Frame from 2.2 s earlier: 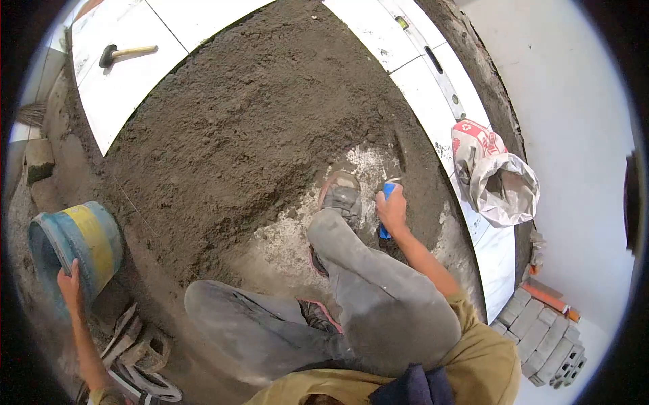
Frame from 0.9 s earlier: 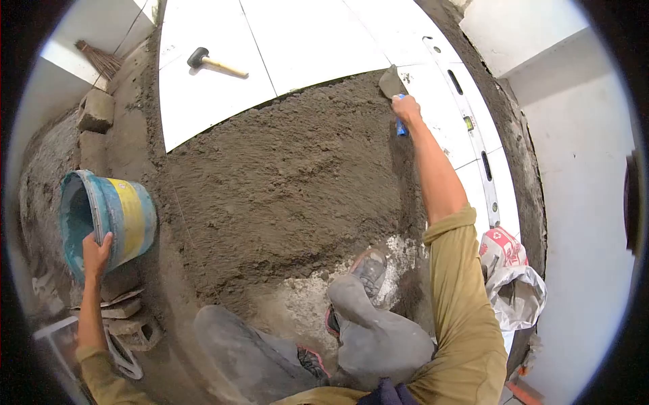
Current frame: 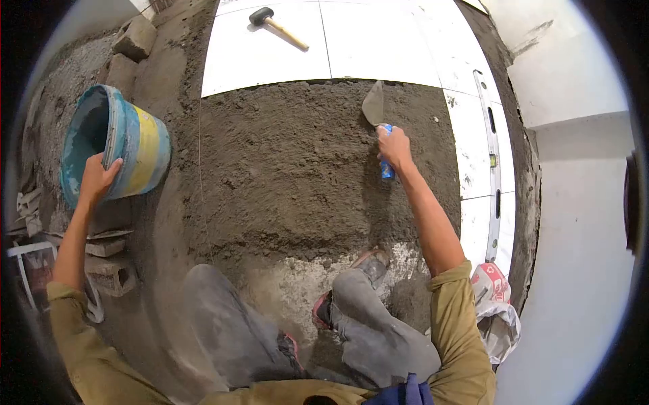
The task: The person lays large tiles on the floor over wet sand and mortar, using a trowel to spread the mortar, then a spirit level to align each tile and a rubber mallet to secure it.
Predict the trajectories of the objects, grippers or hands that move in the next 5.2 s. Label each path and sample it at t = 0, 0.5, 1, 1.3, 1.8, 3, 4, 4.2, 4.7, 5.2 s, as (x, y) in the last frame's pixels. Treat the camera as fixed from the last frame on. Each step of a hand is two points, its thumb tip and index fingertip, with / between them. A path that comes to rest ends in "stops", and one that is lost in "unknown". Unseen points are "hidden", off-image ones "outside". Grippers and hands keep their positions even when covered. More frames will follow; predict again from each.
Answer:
blue-handled metal trowel: (380, 125) (350, 155) (395, 171) (409, 130) (412, 121) (342, 121) (389, 102) (381, 103) (331, 111) (368, 107)
right hand: (379, 127)/(384, 138) (367, 171)/(368, 156) (416, 179)/(411, 161) (423, 143)/(422, 128) (416, 129)/(422, 132) (344, 126)/(352, 135) (400, 122)/(403, 107) (381, 111)/(389, 112) (327, 111)/(331, 125) (372, 114)/(381, 112)

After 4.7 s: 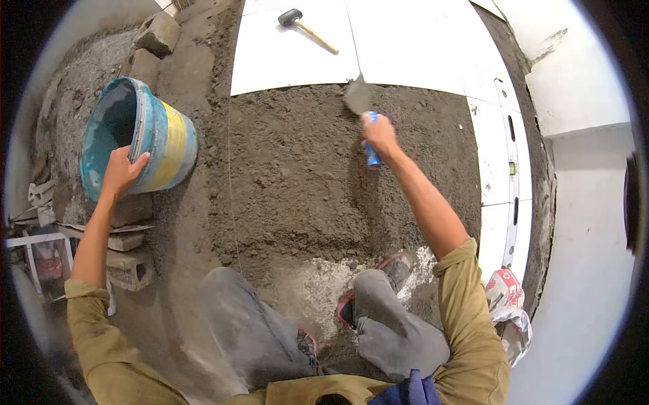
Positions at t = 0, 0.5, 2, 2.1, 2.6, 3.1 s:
blue-handled metal trowel: (364, 115) (400, 113) (375, 129) (388, 130) (462, 135) (438, 152)
right hand: (361, 115)/(364, 129) (403, 120)/(412, 119) (382, 137)/(390, 139) (395, 138)/(404, 136) (462, 138)/(463, 145) (433, 153)/(434, 164)

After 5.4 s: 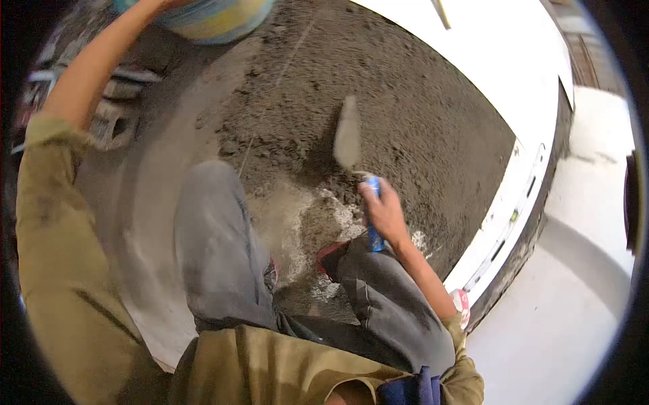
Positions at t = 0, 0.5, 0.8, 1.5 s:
blue-handled metal trowel: (358, 172) (373, 189) (467, 214) (447, 205)
blue bucket with yellow band: (208, 14) outside outside outside
right hand: (381, 184)/(382, 190) (381, 204)/(386, 207) (462, 214)/(456, 223) (445, 217)/(447, 220)

